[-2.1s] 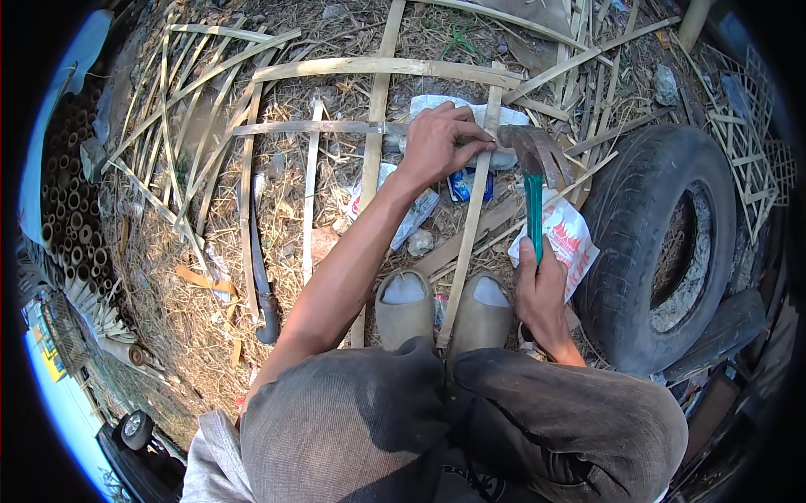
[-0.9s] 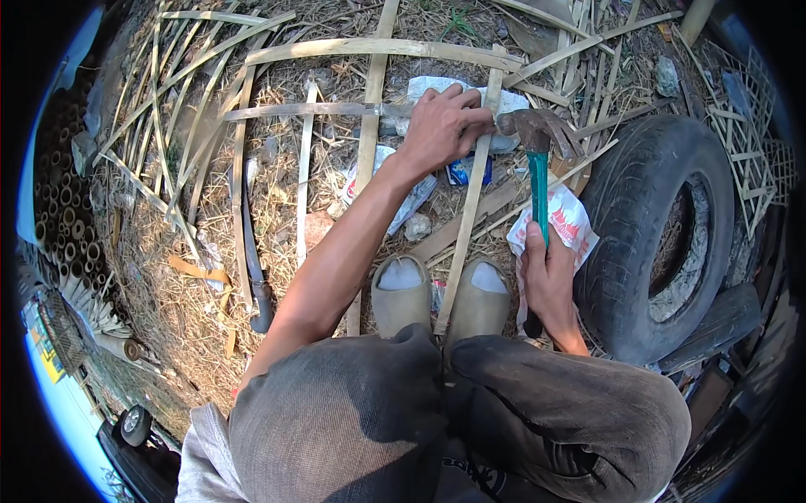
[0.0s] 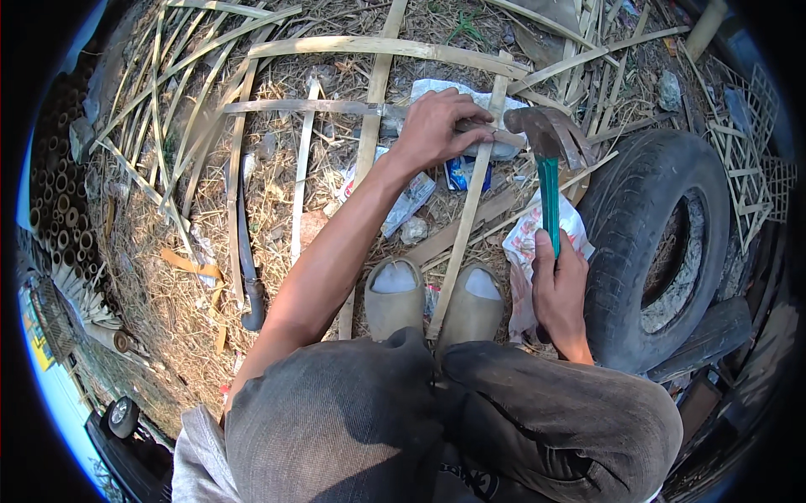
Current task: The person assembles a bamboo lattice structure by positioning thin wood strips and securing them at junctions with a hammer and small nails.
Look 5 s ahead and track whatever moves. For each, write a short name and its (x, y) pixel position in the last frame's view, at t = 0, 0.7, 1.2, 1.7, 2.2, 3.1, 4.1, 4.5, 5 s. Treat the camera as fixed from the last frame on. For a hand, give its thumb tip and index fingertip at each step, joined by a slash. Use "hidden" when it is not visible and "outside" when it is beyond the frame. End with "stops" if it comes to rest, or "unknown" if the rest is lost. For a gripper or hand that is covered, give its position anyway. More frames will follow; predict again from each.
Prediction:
claw hammer with teal handle: (549, 195) (564, 186) (551, 186) (578, 168) (539, 179) (534, 194) (552, 172) (580, 167) (639, 182)
left hand: (488, 138)/(484, 119) (482, 134)/(481, 113) (488, 135)/(481, 103) (486, 130)/(477, 100) (484, 128)/(479, 101) (471, 136)/(468, 110) (482, 128)/(469, 95) (474, 126)/(461, 93) (475, 128)/(460, 96)
right hand: (536, 235)/(536, 247) (549, 226)/(540, 237) (556, 220)/(557, 240) (568, 212)/(571, 229) (550, 215)/(556, 230) (532, 230)/(540, 239) (557, 205)/(562, 235) (566, 204)/(564, 240) (588, 216)/(571, 245)

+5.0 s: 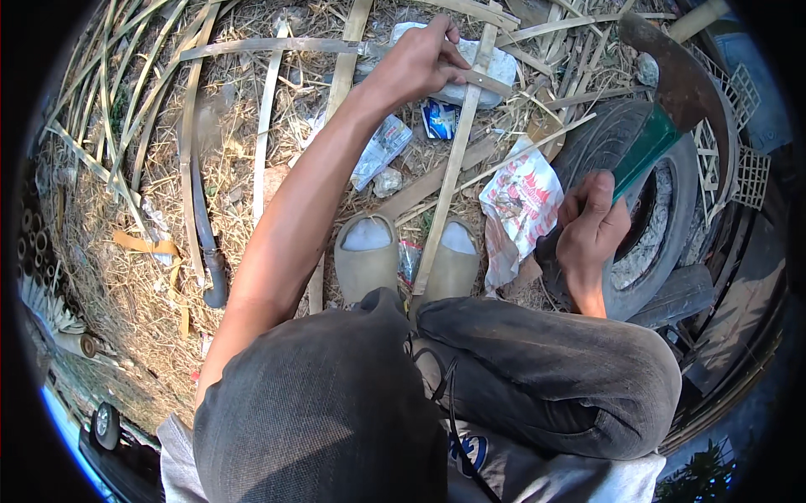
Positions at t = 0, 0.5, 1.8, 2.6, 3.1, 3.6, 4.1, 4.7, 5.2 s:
claw hammer with teal handle: (640, 151) (633, 151) (601, 157) (526, 100) (488, 95) (488, 123) (536, 148) (530, 37) (576, 95)
partly built bamboo lattice frame: (350, 47) (367, 42) outside (357, 45) (361, 56) (339, 63) (356, 75) (344, 84) (327, 65)
left hand: (469, 78)/(457, 44) (468, 77)/(467, 50) outside outside (385, 34)/(364, 32) (471, 33)/(429, 8) (453, 99)/(443, 59) (367, 72)/(343, 84) (375, 54)/(349, 50)
right hand: (589, 176)/(567, 203) (611, 173)/(588, 207) (585, 175)/(564, 207) (512, 122)/(498, 145) (448, 113)/(463, 128) (452, 140)/(457, 157) (497, 158)/(498, 177) (486, 43)/(511, 57) (525, 89)/(545, 112)

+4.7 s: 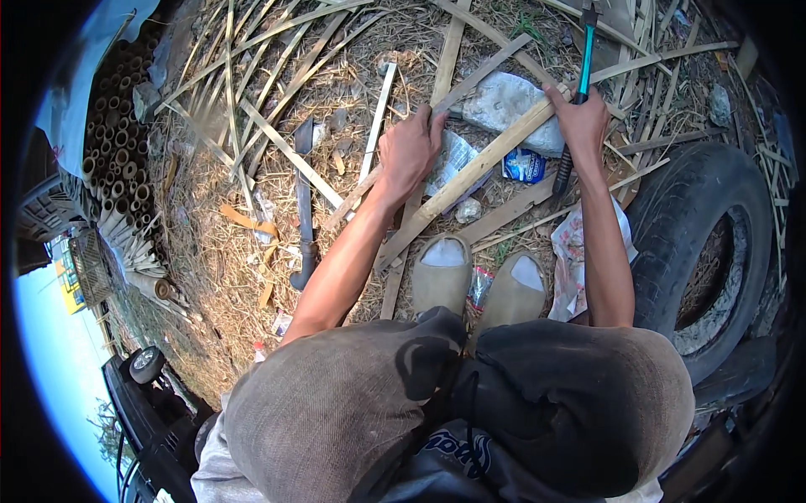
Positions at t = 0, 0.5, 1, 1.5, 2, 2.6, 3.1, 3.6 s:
claw hammer with teal handle: (584, 78) (629, 132) (592, 164) (577, 169) (604, 133) (561, 52) (576, 61) (600, 93)
partly built bamboo lattice frame: (426, 123) (410, 106) (420, 94) (432, 92) (419, 93) (431, 93) stops
left hand: (443, 114)/(425, 123) (446, 99)/(428, 94) (445, 107)/(444, 83) (440, 99)/(441, 77) (519, 64)/(492, 49) (532, 126)/(521, 106) stops
right hand: (546, 87)/(572, 99) (581, 129)/(604, 152) (542, 163)/(557, 179) (528, 171)/(543, 187) (561, 129)/(572, 151) (537, 74)/(557, 82) (549, 80)/(572, 91) (568, 101)/(590, 121)

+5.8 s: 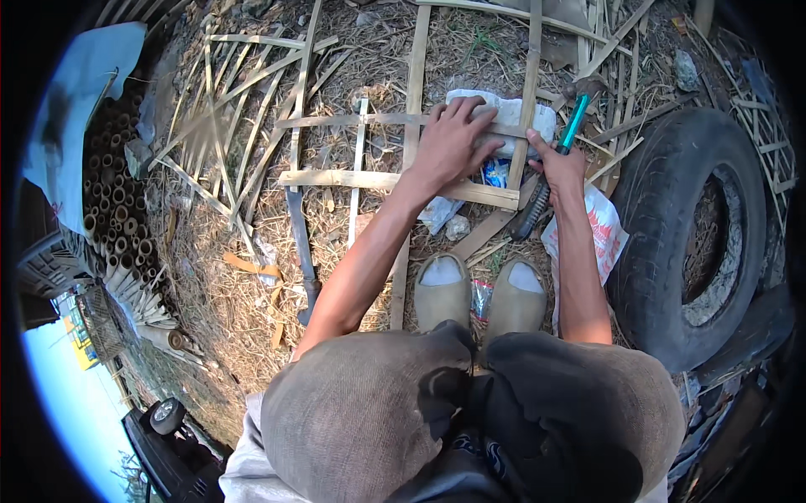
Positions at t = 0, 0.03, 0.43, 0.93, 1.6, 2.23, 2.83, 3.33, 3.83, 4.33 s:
claw hammer with teal handle: (570, 132) (570, 130) (570, 136) (574, 136) (576, 137) (567, 53) (545, 53) (548, 56) (555, 62) (552, 67)
partly built bamboo lattice frame: (405, 119) (403, 118) (403, 124) (405, 136) (405, 149) (428, 145) (417, 148) (406, 130) (420, 143) (421, 147)
left hand: (498, 140)/(485, 115) (509, 134)/(496, 109) (537, 92)/(522, 86) (532, 83)/(514, 86) (412, 71)/(390, 73) (302, 109)/(303, 121) (302, 110)/(299, 119) (288, 111)/(287, 122) (299, 106)/(296, 119) (303, 109)/(297, 119)
right hand: (526, 130)/(543, 147) (528, 130)/(544, 147) (527, 136)/(544, 152) (532, 136)/(545, 150) (540, 134)/(552, 153) (541, 75)/(557, 85) (516, 76)/(535, 78) (522, 78)/(539, 80) (523, 79)/(539, 84) (522, 81)/(531, 87)

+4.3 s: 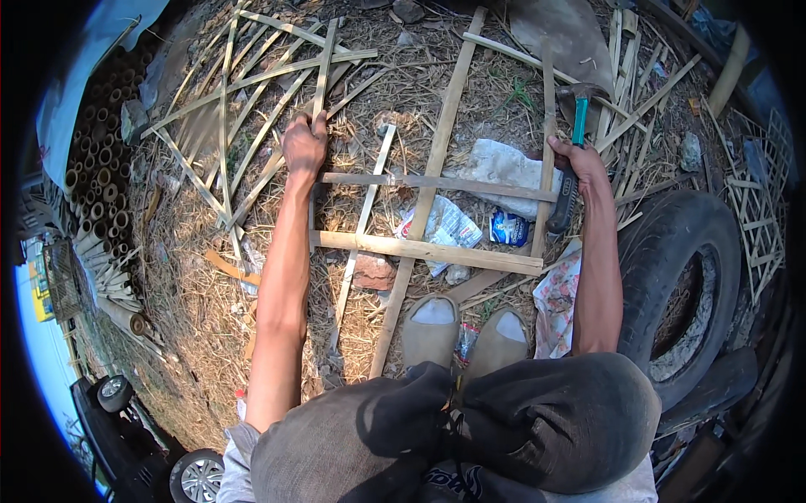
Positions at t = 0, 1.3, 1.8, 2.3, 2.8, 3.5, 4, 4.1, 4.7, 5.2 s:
claw hammer with teal handle: (579, 131) (607, 146) (598, 201) (596, 210) (589, 204) (588, 206) (591, 206) (590, 210) (584, 223) (582, 223)
left hand: (323, 112)/(312, 121) (493, 190)/(483, 163) (531, 212)/(540, 189) (531, 212)/(552, 188) (533, 212)/(552, 186) (529, 213)/(552, 185) (530, 216)/(556, 188) (530, 218)/(555, 191) (525, 228)/(554, 208) (535, 225)/(555, 200)
right hand: (548, 138)/(553, 145) (574, 150)/(582, 164) (561, 207)/(571, 222) (558, 202)/(565, 216) (553, 201)/(557, 215) (552, 202)/(559, 211) (555, 204)/(562, 214) (555, 207)/(563, 217) (549, 219)/(556, 229) (549, 217)/(549, 218)

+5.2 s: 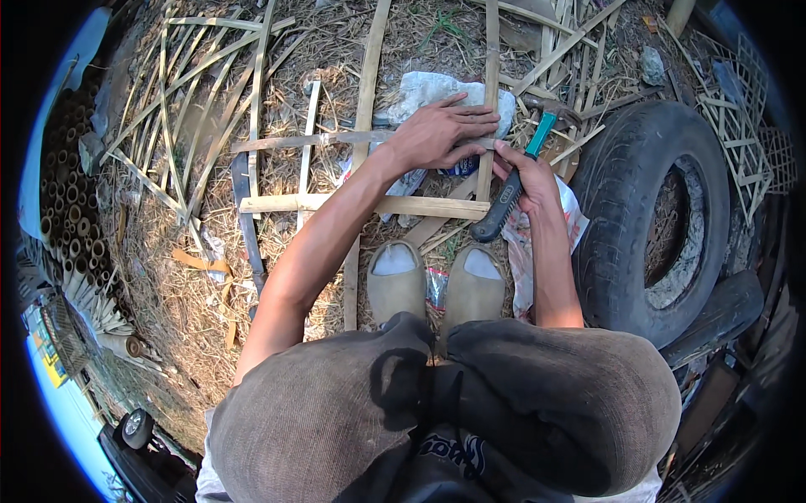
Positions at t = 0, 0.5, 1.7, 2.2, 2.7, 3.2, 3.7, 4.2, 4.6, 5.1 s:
claw hammer with teal handle: (536, 143) (537, 139) (527, 132) (525, 124) (529, 133) (525, 134) (526, 137) (531, 135) (523, 130) (531, 133)
partly built bamboo lattice frame: (365, 137) (366, 133) (354, 135) (351, 134) (353, 134) (347, 134) (348, 135) (354, 127) (349, 131) (356, 127)
pale stone block: (453, 106) (465, 113) (456, 127) (445, 126) stops
left hand: (482, 151)/(499, 123) (435, 144)/(448, 80) (443, 145)/(433, 124) (439, 142)/(440, 120) (441, 145)/(445, 127) (438, 149)/(442, 131) (251, 163)/(228, 169) (248, 157)/(240, 162) (244, 159)/(230, 163) (482, 175)/(455, 183)
right hand: (498, 143)/(500, 145) (497, 138)/(499, 142) (486, 128)/(494, 138) (480, 132)/(499, 145) (488, 137)/(501, 147) (486, 140)/(500, 148) (484, 140)/(495, 148) (488, 139)/(499, 146) (480, 138)/(488, 143) (491, 139)/(495, 144)

